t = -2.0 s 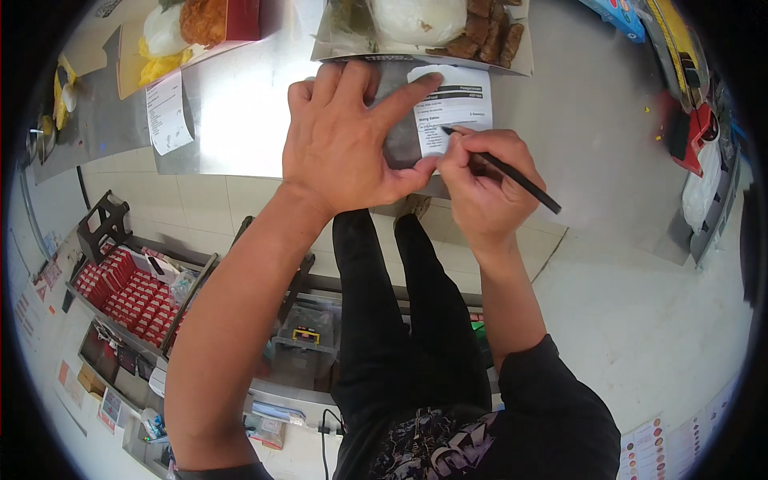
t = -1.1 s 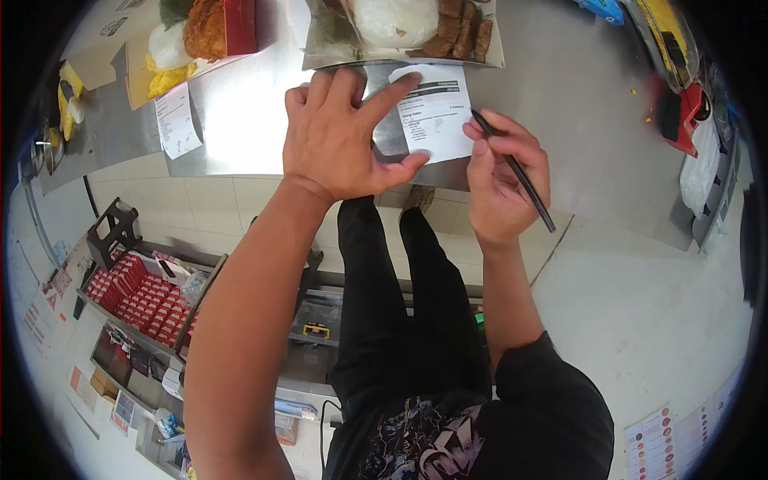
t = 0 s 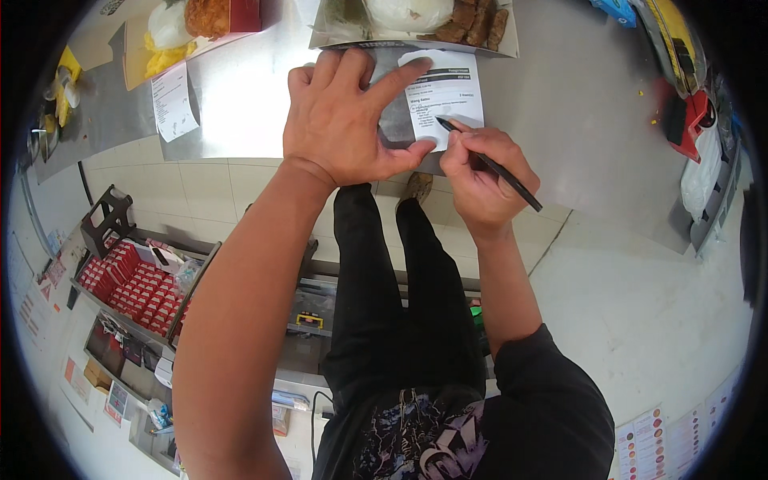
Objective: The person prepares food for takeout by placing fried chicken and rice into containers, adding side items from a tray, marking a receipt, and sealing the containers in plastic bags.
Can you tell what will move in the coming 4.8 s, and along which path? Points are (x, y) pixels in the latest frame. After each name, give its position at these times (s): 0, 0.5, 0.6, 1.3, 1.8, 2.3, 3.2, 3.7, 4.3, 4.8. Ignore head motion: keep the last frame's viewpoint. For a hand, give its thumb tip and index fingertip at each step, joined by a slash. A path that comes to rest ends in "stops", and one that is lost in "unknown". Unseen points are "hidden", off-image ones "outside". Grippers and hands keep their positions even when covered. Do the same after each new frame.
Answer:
black pen: (490, 163) (500, 167) (498, 168) (494, 170) (495, 165) (514, 125) (542, 52) (547, 58) (552, 65) (552, 65)
blue Mang Katsu takeout box: (414, 20) (414, 20) (414, 20) (414, 20) (414, 20) (414, 20) (414, 20) (414, 20) (440, 15) (448, 38)
white paper receipt: (443, 98) (446, 97) (445, 98) (446, 99) (446, 99) (438, 104) (434, 118) (415, 115) stops
left hand: (421, 143)/(428, 69) (422, 145)/(429, 68) (421, 145)/(430, 67) (420, 145)/(430, 67) (420, 144)/(430, 68) (420, 147)/(427, 73) (403, 140)/(419, 89) (371, 56)/(333, 21) outside (315, 41)/outside
right hand: (454, 138)/(467, 138) (462, 139)/(475, 140) (460, 140)/(473, 142) (457, 142)/(469, 144) (456, 140)/(468, 140) (461, 134)/(473, 133) (487, 67)/(490, 56) (521, 42)/(560, 13) outside (564, 59)/(569, 6)

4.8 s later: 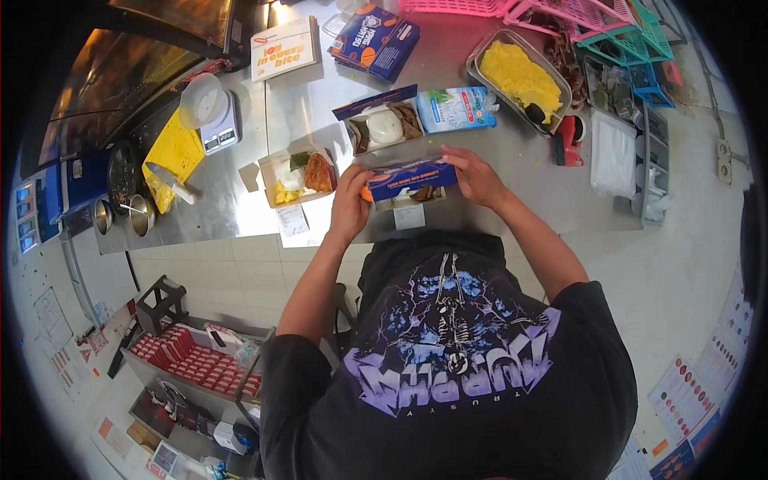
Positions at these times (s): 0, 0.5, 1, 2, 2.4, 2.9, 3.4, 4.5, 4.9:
blue Mang Katsu takeout box: (409, 184) (411, 190) (414, 182) (446, 173) (446, 173) (457, 164) (440, 167) (461, 166) (464, 166)
left hand: (360, 194)/(370, 173) (388, 226)/(384, 199) (395, 211)/(391, 166) (528, 187)/(532, 154) (552, 168)/(559, 154) (457, 189)/(435, 151) (447, 178)/(417, 156) (436, 170)/(438, 173) (459, 180)/(440, 151)
right hand: (455, 174)/(445, 156) (452, 204)/(450, 188) (430, 197)/(433, 169) (564, 154)/(563, 155) (562, 170)/(558, 174) (535, 184)/(531, 184) (459, 177)/(470, 171) (447, 170)/(457, 168) (458, 181)/(457, 178)

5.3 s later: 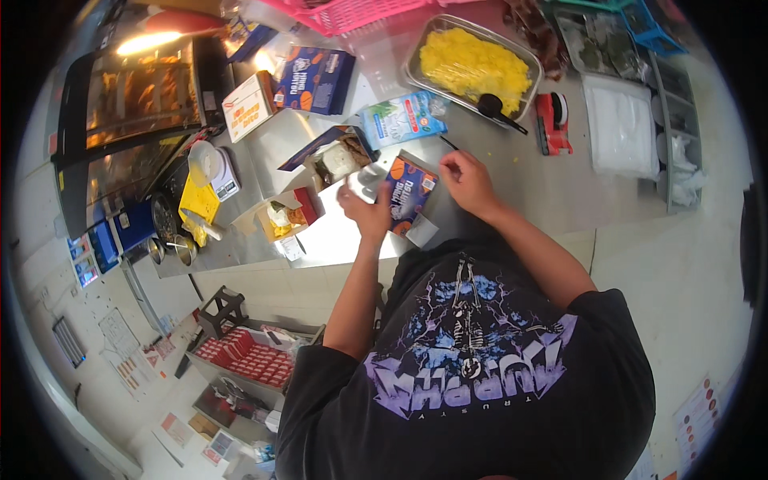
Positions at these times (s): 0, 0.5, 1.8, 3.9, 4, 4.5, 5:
blue Mang Katsu takeout box: (335, 157) (319, 141) (335, 172) (334, 147) (332, 153) (363, 190) (411, 199)
left hand: (389, 190)/(342, 177) (313, 143)/(282, 148) (309, 184)/(319, 172) (325, 164)/(326, 171) (324, 167)/(326, 171) (373, 212)/(343, 204) (411, 220)/(375, 211)
right hand: (441, 167)/(444, 161) (330, 134)/(344, 100) (378, 169)/(367, 143) (356, 145)/(364, 118) (349, 146)/(362, 121) (390, 176)/(392, 143) (544, 159)/(555, 147)

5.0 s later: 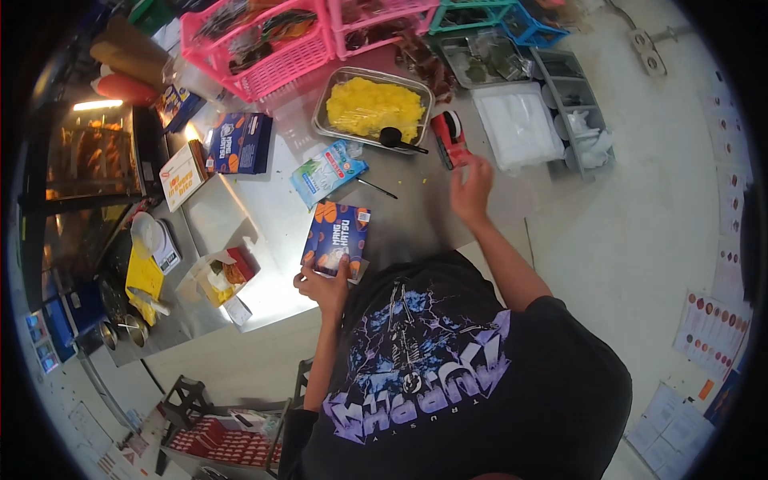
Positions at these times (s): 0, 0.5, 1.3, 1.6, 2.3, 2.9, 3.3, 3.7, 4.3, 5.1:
blue Mang Katsu takeout box: (336, 239) (341, 233) (341, 233) (340, 226) (332, 230) (332, 242) (330, 257) (330, 237) (332, 246) (332, 246)
left hand: (341, 260)/(307, 259) (417, 201)/(405, 172) (424, 198)/(427, 176) (349, 240)/(330, 215) (347, 256)/(315, 210) (329, 253)/(320, 228) (329, 264)/(320, 233) (344, 258)/(315, 219) (376, 263)/(347, 261) (407, 281)/(376, 291)
right hand: (449, 171)/(456, 158) (455, 157)/(457, 157) (454, 180)/(453, 181) (418, 207)/(415, 207) (350, 245)/(356, 230) (344, 242)/(354, 226) (346, 249)/(357, 231) (405, 223)/(407, 220) (504, 143)/(504, 140) (511, 109)/(510, 102)

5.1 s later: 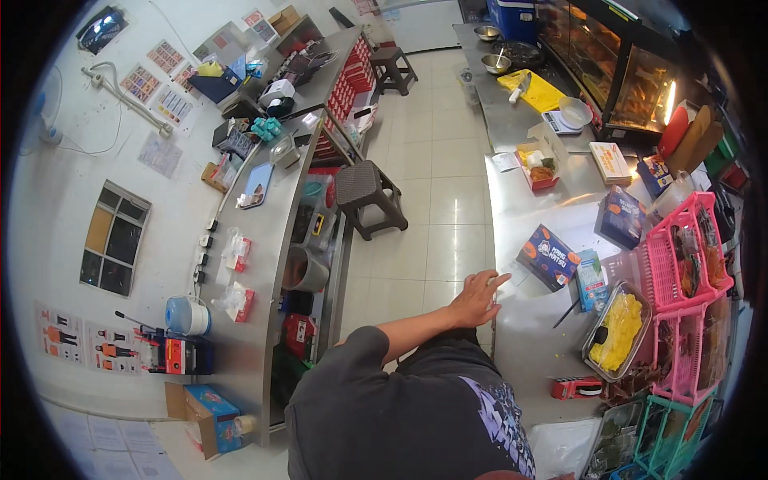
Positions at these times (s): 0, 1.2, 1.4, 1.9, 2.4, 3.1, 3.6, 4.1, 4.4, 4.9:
clear plastic carrier bag: hidden (597, 357) (589, 364) (563, 395) (561, 397) (584, 402) (569, 402) (564, 422) (543, 410) (521, 400)
left hand: (497, 307)/(509, 275) (599, 326)/(609, 342) (590, 309)/(607, 314) (551, 400)/(556, 379) (544, 347)/(549, 342) (565, 379)/(577, 372) (602, 345)/(592, 352) (541, 402)/(550, 400) (518, 422)/(526, 422) (514, 370)/(513, 363)
right hand: (564, 457)/(569, 458) (599, 414)/(607, 383) (596, 423)/(601, 390) (572, 393)/(560, 386) (565, 448)/(570, 446) (593, 430)/(598, 433) (586, 442)/(575, 449) (559, 473)/(561, 470) (545, 466)/(548, 462) (539, 435)/(534, 426)

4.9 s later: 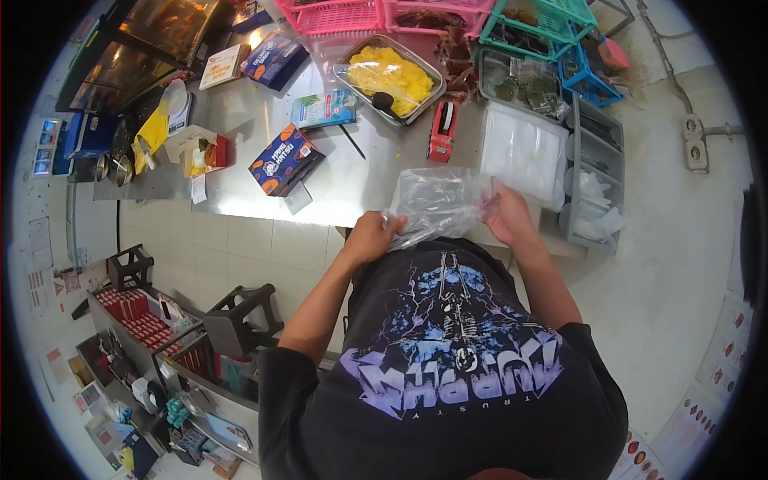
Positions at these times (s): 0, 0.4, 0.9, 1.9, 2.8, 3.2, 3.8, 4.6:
clear plastic carrier bag: (438, 206) (429, 221) (412, 193) (430, 195) (431, 194) (427, 191) stops
small crumpled clear plastic: hidden hidden (587, 180) (587, 189) (624, 183) (615, 186) (607, 178) (609, 192)
left hand: (398, 216)/(392, 214) (370, 237)/(370, 241) (368, 187)/(370, 175) (392, 188)/(391, 184) (396, 179)/(397, 186) (389, 181)/(390, 188) (390, 180)/(388, 177) (394, 177)/(392, 175)
right hand: (489, 184)/(477, 188) (489, 192)/(481, 199) (587, 185)/(586, 181) (595, 189)/(598, 192) (636, 186)/(628, 182) (618, 184)/(623, 181) (604, 189)/(605, 183) (619, 190)/(620, 192)

